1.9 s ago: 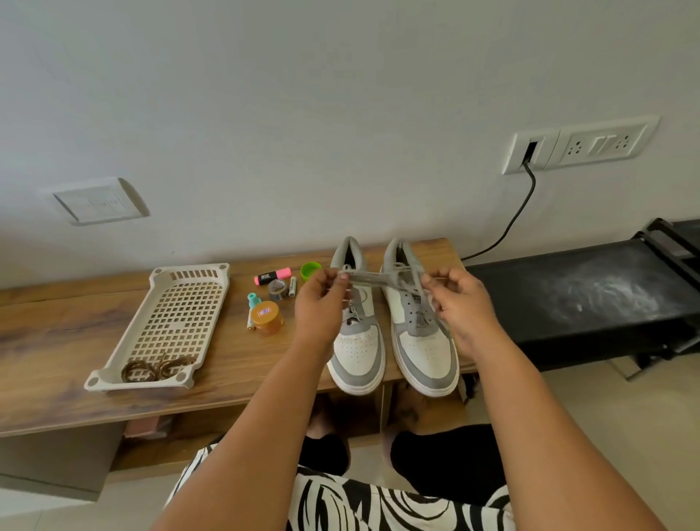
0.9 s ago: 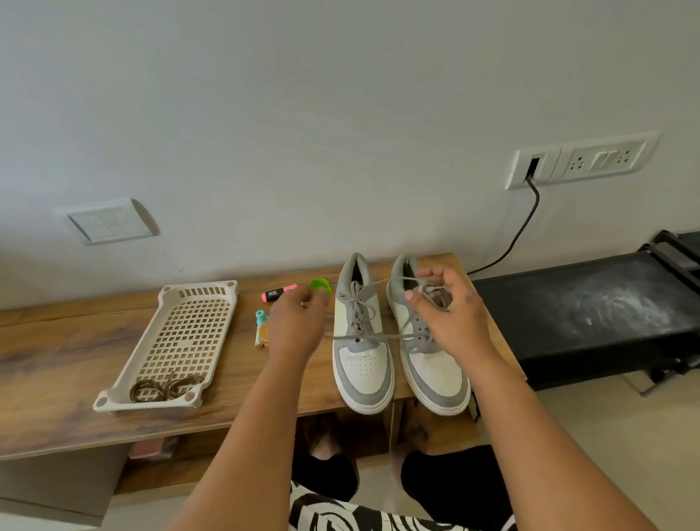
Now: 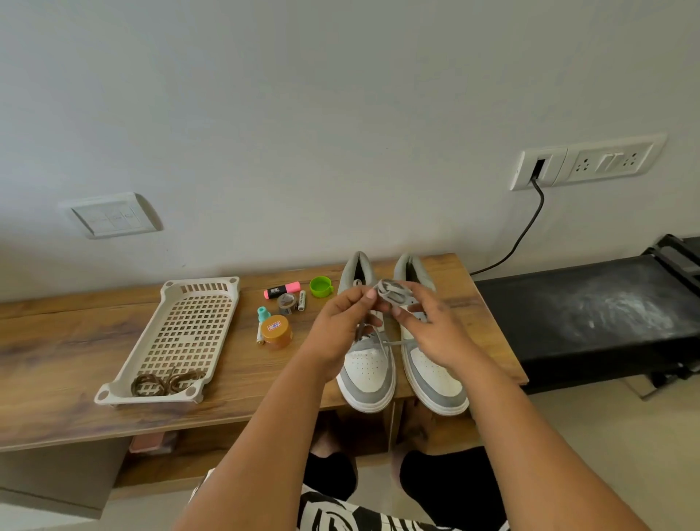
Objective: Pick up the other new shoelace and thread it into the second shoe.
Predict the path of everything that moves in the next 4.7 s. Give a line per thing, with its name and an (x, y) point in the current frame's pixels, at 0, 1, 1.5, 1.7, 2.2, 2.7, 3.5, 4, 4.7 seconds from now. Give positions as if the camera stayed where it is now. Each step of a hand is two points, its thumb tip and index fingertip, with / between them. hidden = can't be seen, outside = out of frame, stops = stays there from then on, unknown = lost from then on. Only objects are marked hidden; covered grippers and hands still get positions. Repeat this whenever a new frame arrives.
grey shoelace: (394, 298) (404, 319) (409, 317) (414, 317) (412, 323) (368, 330) (390, 327) (409, 336) (394, 340)
left hand: (375, 294)/(389, 302) (329, 272)/(343, 274) (400, 329)/(389, 300) (397, 326)/(393, 330) (368, 316)/(367, 308) (355, 285)/(366, 292) (335, 300)/(346, 288) (384, 329)/(378, 284) (297, 302)/(303, 307)
right hand: (393, 304)/(391, 283) (477, 312)/(471, 315) (428, 281)/(414, 283) (445, 272)/(432, 273) (484, 275)/(475, 279) (377, 317)/(377, 328) (405, 301)/(409, 305) (417, 287)/(405, 298) (447, 274)/(437, 286)

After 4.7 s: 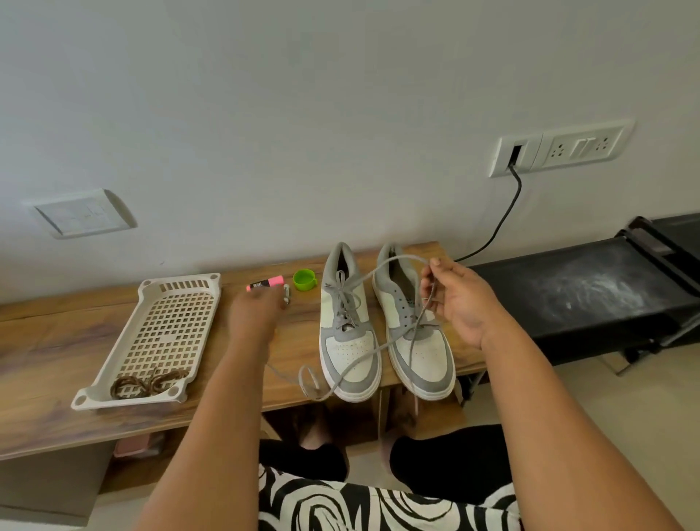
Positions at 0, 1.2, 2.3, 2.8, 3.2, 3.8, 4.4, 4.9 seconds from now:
grey shoelace: (377, 328) (399, 326) (409, 333) (415, 331) (420, 334) (422, 332) (421, 328) (447, 319)
left hand: (279, 295)/(285, 299) (380, 299)/(379, 314) (399, 319)/(397, 319) (407, 318)/(406, 319) (410, 314)/(408, 316) (414, 318)/(410, 319) (415, 319)/(414, 323) (410, 319)/(409, 327)
right hand: (428, 260)/(418, 273) (415, 310)/(413, 303) (419, 314)/(419, 304) (420, 317)/(422, 313) (419, 320)/(419, 314) (421, 320)/(419, 315) (428, 328)/(424, 315) (501, 284)/(500, 275)

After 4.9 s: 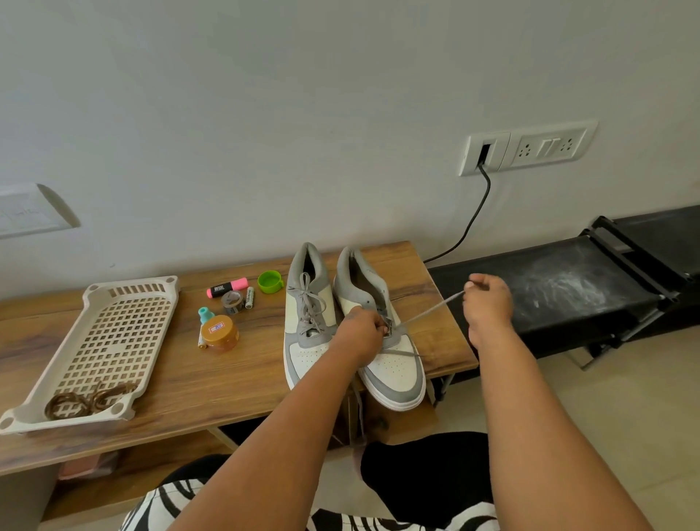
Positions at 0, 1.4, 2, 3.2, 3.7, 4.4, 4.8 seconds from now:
grey shoelace: (416, 322) (397, 338) (391, 337) (383, 324) (380, 325) (367, 316) (400, 318)
left hand: (379, 323)/(378, 330) (379, 323)/(378, 326) (379, 325)/(379, 328) (334, 278)/(335, 303) (341, 291)/(345, 315) (361, 299)/(365, 321) (344, 297)/(348, 322)
right hand: (470, 285)/(469, 276) (400, 321)/(408, 319) (393, 323)/(397, 322) (417, 286)/(417, 285) (439, 301)/(445, 289) (361, 311)/(353, 301) (428, 293)/(434, 283)

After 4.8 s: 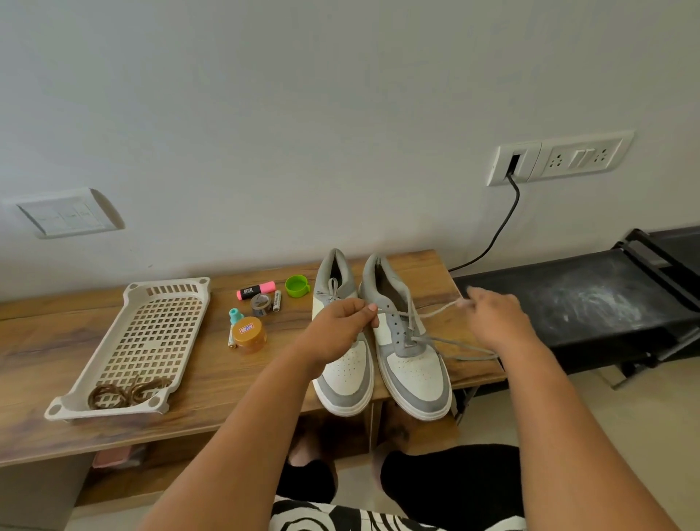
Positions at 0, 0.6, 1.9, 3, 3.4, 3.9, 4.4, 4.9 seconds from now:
grey shoelace: (429, 326) (431, 340) (403, 337) (396, 344) (382, 334) (401, 343) (377, 343) (388, 335)
left hand: (374, 303)/(378, 327) (390, 313)/(392, 334) (395, 327)/(384, 331) (395, 336)/(394, 343) (352, 281)/(351, 287) (392, 341)/(386, 345) (399, 318)/(380, 331) (375, 299)/(378, 312)
right hand: (457, 302)/(462, 293) (428, 306)/(425, 299) (405, 337)/(402, 332) stops

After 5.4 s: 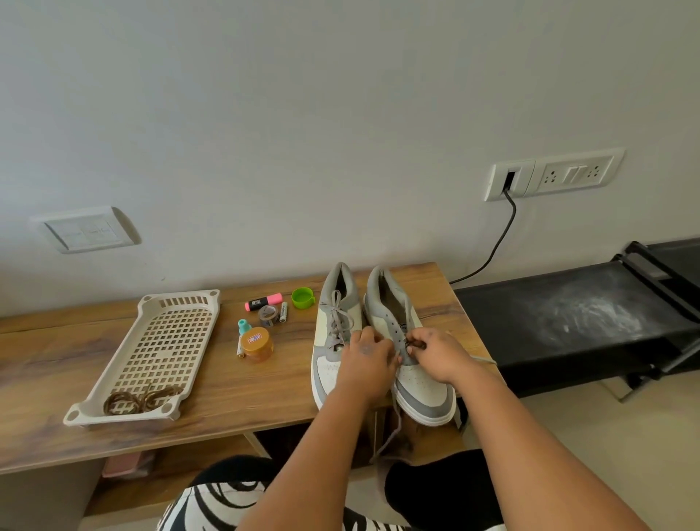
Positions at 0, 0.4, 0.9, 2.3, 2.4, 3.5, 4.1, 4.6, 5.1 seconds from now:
grey shoelace: (398, 361) (401, 344) (407, 352) (419, 322) (429, 291) (561, 10) (438, 314) (410, 402) (423, 393)
left hand: (400, 351)/(389, 352) (379, 334)/(383, 338) (402, 343)/(394, 360) (399, 274)/(402, 290) (414, 209)/(417, 231) unknown
right hand: (407, 347)/(401, 338) (427, 330)/(418, 318) (415, 346)/(425, 349) (441, 260)/(415, 267) (457, 212)/(426, 216) outside (525, 116)/(497, 127) (412, 351)/(435, 364) (460, 342)/(443, 358)

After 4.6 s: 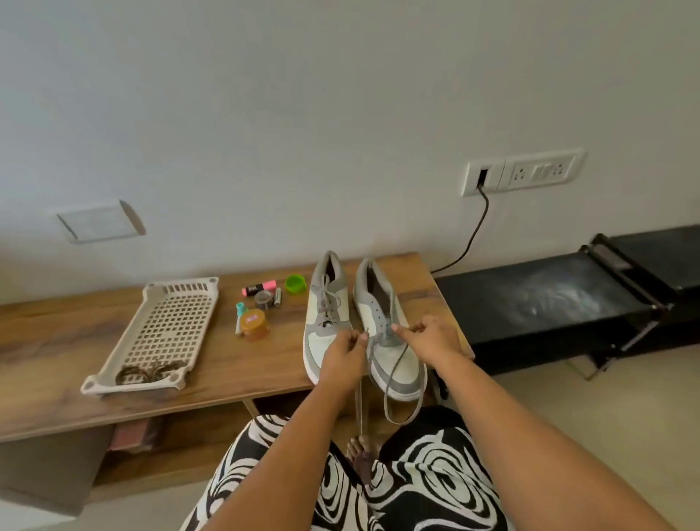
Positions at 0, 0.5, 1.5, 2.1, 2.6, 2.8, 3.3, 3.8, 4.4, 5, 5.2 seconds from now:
grey shoelace: (388, 367) (401, 362) (395, 364) (401, 313) (453, 78) (448, 83) (426, 95) (392, 343) (383, 340) (384, 335) (384, 324)
left hand: (364, 333)/(366, 347) (371, 328)/(372, 342) (366, 327)/(370, 333) (376, 211)/(383, 215) outside outside outside (353, 252)/(355, 254) (366, 335)/(366, 338) (368, 326)/(368, 328) (377, 282)/(378, 283)
right hand: (391, 324)/(411, 336) (434, 318)/(419, 333) (392, 323)/(414, 324) (427, 184)/(402, 200) outside outside outside (415, 244)/(426, 253) (395, 330)/(405, 341) (400, 313)/(399, 325) (391, 268)/(377, 267)

